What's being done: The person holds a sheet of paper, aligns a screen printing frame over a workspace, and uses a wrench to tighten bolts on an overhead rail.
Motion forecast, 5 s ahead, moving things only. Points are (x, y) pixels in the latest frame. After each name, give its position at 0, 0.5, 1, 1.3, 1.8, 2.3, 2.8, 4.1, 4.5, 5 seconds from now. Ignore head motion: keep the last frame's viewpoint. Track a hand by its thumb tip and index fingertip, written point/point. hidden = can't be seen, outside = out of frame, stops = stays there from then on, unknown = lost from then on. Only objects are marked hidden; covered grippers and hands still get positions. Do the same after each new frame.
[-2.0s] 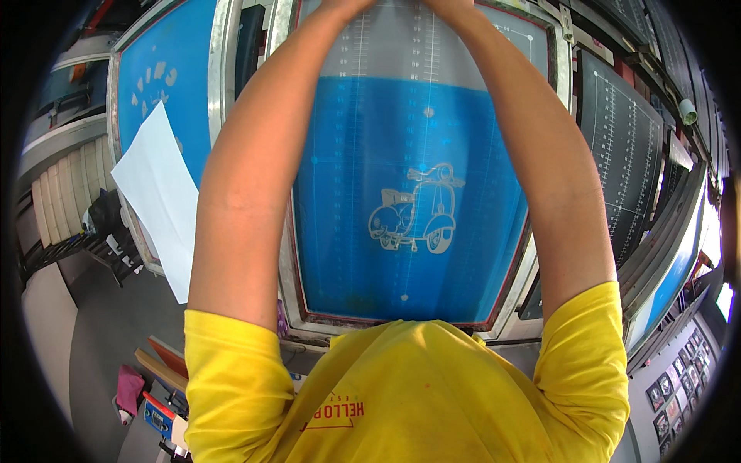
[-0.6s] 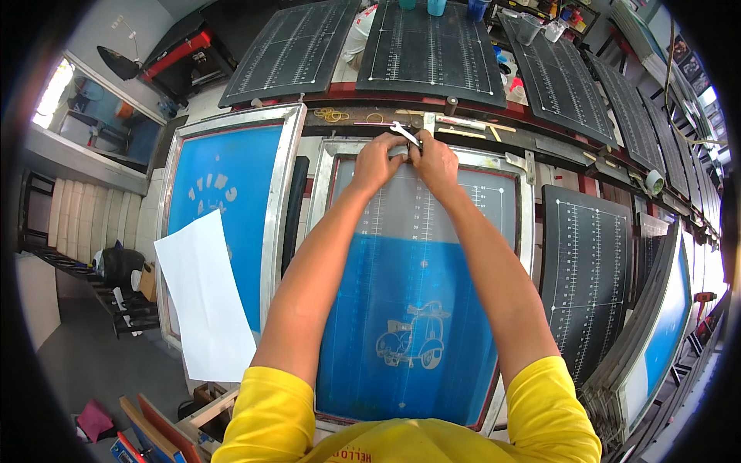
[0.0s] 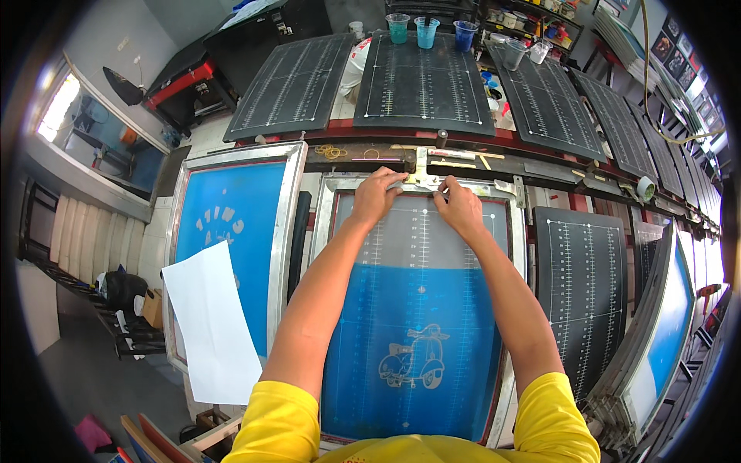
silver combination wrench: (441, 189) (421, 184) (413, 195) (408, 200) (425, 188) (401, 203) (425, 193) (425, 187) (402, 206) (454, 194)
right hand: (436, 195)/(444, 190) (432, 185)/(437, 178) (413, 201)/(416, 200) (411, 207)/(413, 203) (432, 189)/(430, 191) (402, 201)/(403, 200) (432, 195)/(429, 199) (430, 189)/(429, 195) (402, 198)/(399, 202) (463, 196)/(459, 200)

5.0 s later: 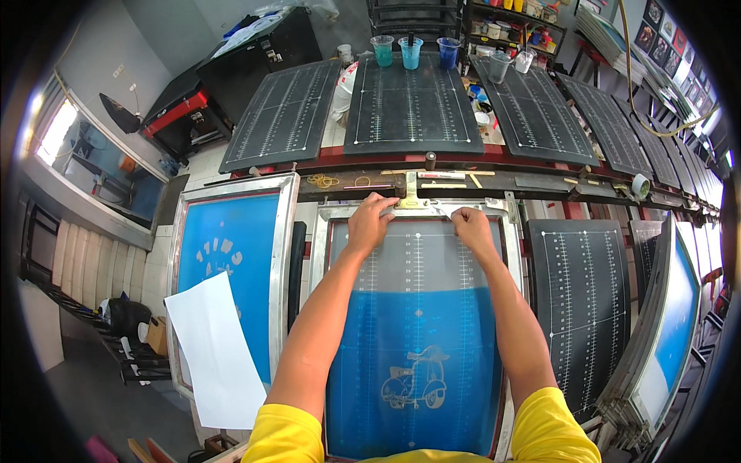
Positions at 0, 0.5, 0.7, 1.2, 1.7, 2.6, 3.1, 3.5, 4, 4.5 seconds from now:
silver combination wrench: (447, 215) (444, 210) (437, 215) (427, 223) (416, 208) (422, 224) (439, 194) (430, 207) (423, 214) (423, 206)
right hand: (456, 216)/(452, 220) (448, 208)/(448, 216) (442, 215)/(437, 223) (430, 223)/(427, 226) (420, 207)/(422, 211) (420, 230)/(413, 229) (429, 197)/(420, 197) (433, 213)/(430, 235) (427, 219)/(434, 230) (430, 202)/(436, 215)

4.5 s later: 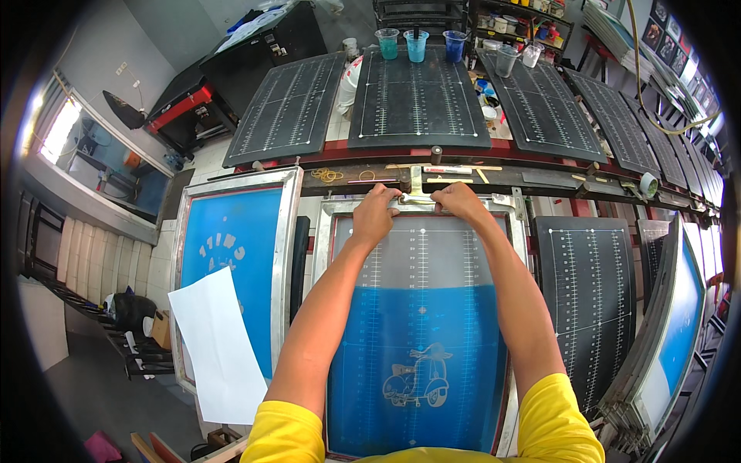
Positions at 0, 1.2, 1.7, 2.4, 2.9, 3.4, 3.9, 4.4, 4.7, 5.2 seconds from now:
silver combination wrench: (426, 201) (398, 222) (455, 219) (452, 213) (438, 220) (430, 211) (413, 216) (420, 215) stops
right hand: (433, 197)/(439, 210) (394, 229)/(387, 240) (464, 222)/(456, 231) (462, 214)/(456, 227) (444, 227)/(433, 235) (438, 215)/(431, 227) (419, 224)/(413, 236) (426, 225)/(417, 233) (434, 216)/(427, 228) (430, 215)/(424, 226)

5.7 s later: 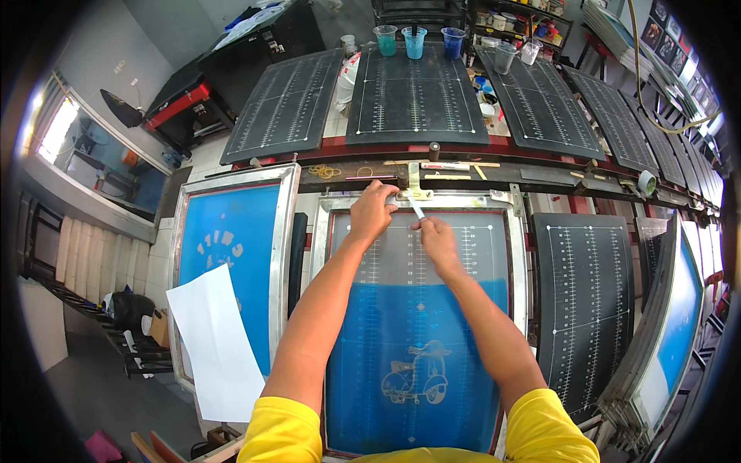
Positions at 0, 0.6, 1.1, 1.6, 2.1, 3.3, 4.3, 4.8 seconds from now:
silver combination wrench: (419, 213) (449, 211) (432, 215) (420, 213) (421, 200) (450, 209) (440, 212) (425, 212)
right hand: (425, 222)/(414, 229) (461, 216)/(452, 225) (431, 225)/(421, 231) (427, 220)/(417, 234) (431, 199)/(428, 212) (461, 213)/(453, 224) (446, 214)/(436, 222) (433, 213)/(426, 228)

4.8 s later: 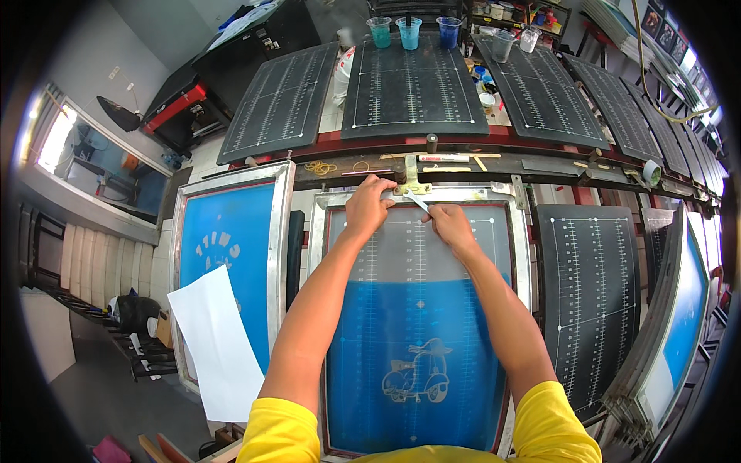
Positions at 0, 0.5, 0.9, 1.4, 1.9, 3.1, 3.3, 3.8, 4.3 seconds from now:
silver combination wrench: (423, 206) (421, 195) (421, 185) (413, 198) (402, 208) (446, 192) (445, 189) (444, 196) (442, 201)
right hand: (431, 208)/(424, 223) (431, 192)/(429, 207) (429, 179)/(434, 190) (422, 195)/(422, 207) (401, 216)/(393, 223) (449, 188)/(457, 189) (448, 186)/(457, 186) (448, 196)/(459, 194) (451, 206)/(456, 205)

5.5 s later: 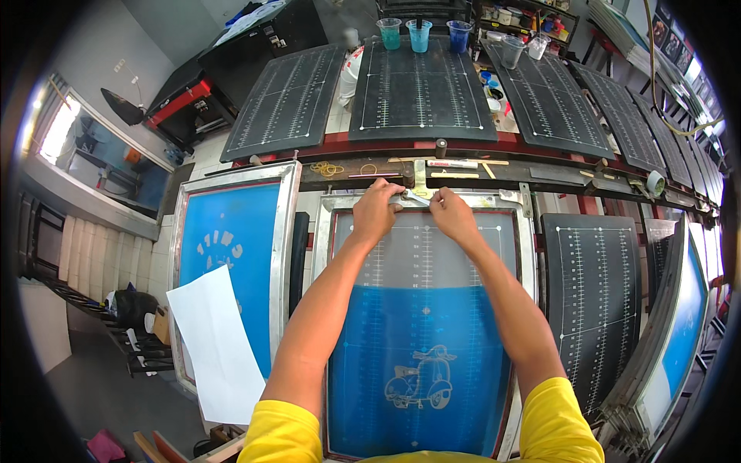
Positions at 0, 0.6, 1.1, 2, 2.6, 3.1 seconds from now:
silver combination wrench: (424, 201) (409, 211) (425, 208) (416, 210) (455, 211) (451, 205)
right hand: (432, 203)/(434, 204) (405, 217)/(398, 220) (431, 211)/(424, 219) (421, 210)/(412, 217) (463, 215)/(453, 223) (459, 207)/(452, 216)

